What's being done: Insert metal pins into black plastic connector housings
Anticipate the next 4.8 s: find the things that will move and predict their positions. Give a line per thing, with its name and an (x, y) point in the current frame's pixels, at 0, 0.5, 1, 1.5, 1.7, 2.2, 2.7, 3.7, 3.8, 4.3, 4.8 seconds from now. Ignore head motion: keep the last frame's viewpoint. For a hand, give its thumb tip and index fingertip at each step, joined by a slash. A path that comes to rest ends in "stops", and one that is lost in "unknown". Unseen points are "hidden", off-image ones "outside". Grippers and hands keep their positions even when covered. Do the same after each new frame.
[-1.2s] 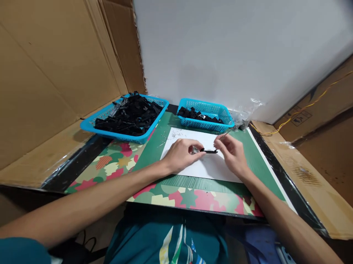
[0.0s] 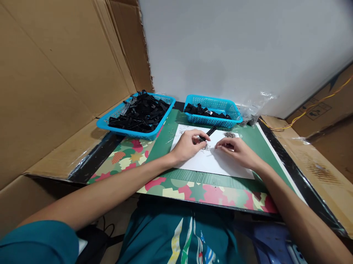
right hand: (219, 147)/(216, 151) (219, 147)/(219, 151) (217, 147)/(218, 148) (219, 143)/(221, 146) (216, 144)/(217, 147) (214, 145)/(213, 148) (233, 140)/(235, 142) (238, 138)/(237, 140) (240, 137)/(239, 139) (237, 137)/(235, 140) (240, 138)/(237, 140)

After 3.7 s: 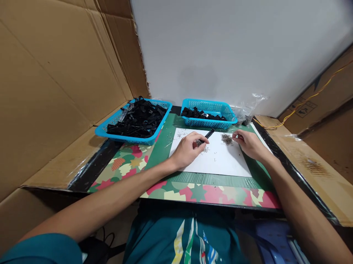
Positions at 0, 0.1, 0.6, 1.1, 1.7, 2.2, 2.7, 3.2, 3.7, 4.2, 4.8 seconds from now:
left hand: (206, 144)/(209, 144) (206, 144)/(209, 144) (205, 143)/(208, 143) (206, 143)/(208, 144) (206, 143)/(209, 143) (205, 143)/(209, 144) (205, 143)/(209, 143) (206, 145)/(211, 145) (206, 145)/(211, 146) (210, 148)/(214, 147) (211, 149)/(211, 149)
right hand: (235, 138)/(234, 140) (236, 138)/(236, 140) (234, 138)/(232, 140) (237, 139)/(234, 140) (238, 141)/(236, 143) (238, 139)/(236, 141) (241, 133)/(239, 135) (234, 137)/(232, 140) (235, 136)/(234, 138) (216, 148)/(214, 142) (212, 149)/(212, 146)

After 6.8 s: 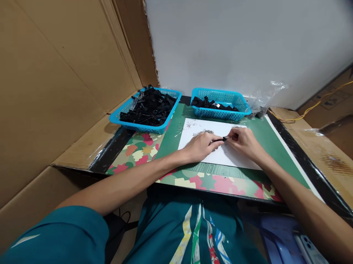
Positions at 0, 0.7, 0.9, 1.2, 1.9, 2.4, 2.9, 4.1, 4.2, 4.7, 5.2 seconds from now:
black plastic connector housing: (219, 139) (218, 139) (217, 139) (217, 138) (218, 138) (219, 141) (218, 138) (212, 96) (210, 88) hidden hidden
thin metal pick tool: hidden hidden hidden hidden hidden hidden hidden (230, 126) (230, 127) (224, 129) (222, 139)
left hand: (223, 143)/(225, 141) (222, 142)/(224, 141) (222, 142)/(223, 140) (222, 142)/(223, 139) (222, 142)/(223, 138) (222, 145)/(224, 140) (221, 140)/(223, 142) (213, 103)/(211, 95) (211, 92)/(207, 89) (201, 96)/(198, 98) (169, 97)/(168, 98)
right hand: (229, 139)/(230, 142) (227, 138)/(229, 142) (227, 136)/(227, 142) (233, 125)/(229, 133) (226, 128)/(230, 133) (225, 131)/(230, 135) (224, 130)/(229, 135) (226, 128)/(226, 138) (225, 129)/(225, 139) (222, 131)/(221, 140) (219, 140)/(226, 149)

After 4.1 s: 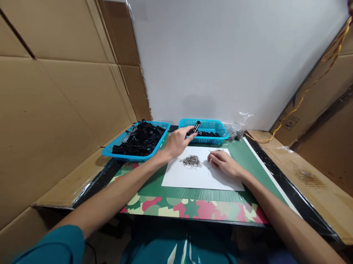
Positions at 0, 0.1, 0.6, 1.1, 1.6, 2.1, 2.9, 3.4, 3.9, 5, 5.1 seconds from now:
black plastic connector housing: hidden hidden hidden hidden hidden (186, 132) (201, 158) (200, 160) (200, 154) (204, 160) (204, 159)
thin metal pick tool: (212, 153) (212, 153) (208, 155) (206, 165) (207, 164) hidden hidden hidden hidden hidden hidden
left hand: (195, 134)/(194, 128) (193, 126)/(191, 123) (188, 127)/(186, 129) (161, 131)/(161, 132) (157, 138)/(153, 136) (192, 133)/(184, 135) (201, 156)/(198, 157) (198, 161)/(201, 158) (201, 155)/(205, 158) (207, 170)/(209, 173) (208, 168)/(209, 173)
right hand: (209, 155)/(211, 164) (208, 155)/(210, 164) (206, 157)/(208, 166) (204, 166)/(212, 174) (205, 166)/(211, 173) (208, 174)/(208, 175) (211, 172)/(213, 174) (213, 171)/(216, 173) (213, 171)/(215, 172) (206, 171)/(210, 172) (206, 169)/(209, 170)

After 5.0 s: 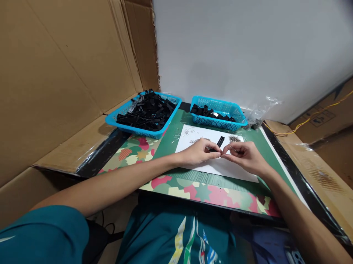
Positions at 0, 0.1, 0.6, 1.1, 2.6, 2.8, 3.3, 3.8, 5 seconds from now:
black plastic connector housing: (219, 144) (220, 143) (220, 140) (216, 138) (224, 137) (224, 137) (225, 139) (219, 144) (223, 156)
left hand: (222, 155)/(222, 157) (224, 153)/(223, 157) (228, 150)/(223, 154) (224, 145)/(222, 150) (225, 147)/(226, 139) (225, 148)/(227, 142) (224, 144)/(224, 149) (223, 141)/(222, 142) (219, 160)/(219, 157)
right hand: (222, 155)/(223, 156) (223, 154)/(223, 155) (224, 150)/(225, 152) (224, 147)/(224, 149) (228, 148)/(223, 151) (227, 148)/(223, 151) (225, 148)/(220, 148) (226, 145)/(223, 147) (224, 147)/(224, 150)

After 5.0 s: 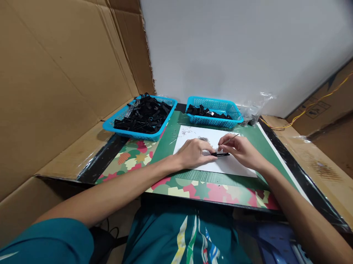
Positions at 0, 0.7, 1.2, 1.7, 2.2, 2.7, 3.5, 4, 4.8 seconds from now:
black plastic connector housing: (220, 154) (217, 155) (215, 156) (218, 154) (220, 151) (212, 139) (208, 132) (206, 129) (213, 135)
thin metal pick tool: (231, 139) (223, 144) (222, 142) (229, 145) (234, 135) hidden hidden hidden hidden
left hand: (216, 158)/(217, 155) (217, 159)/(217, 157) (217, 159)/(217, 159) (218, 158)/(217, 158) (217, 151)/(215, 149) (213, 137)/(215, 137) (209, 137)/(215, 137) (205, 135)/(211, 135) (209, 142)/(216, 143)
right hand: (220, 145)/(220, 148) (217, 151)/(220, 156) (217, 153)/(219, 157) (216, 152)/(220, 156) (226, 141)/(227, 143) (222, 150)/(222, 151) (219, 151)/(220, 153) (225, 139)/(223, 142) (228, 143)/(230, 147)

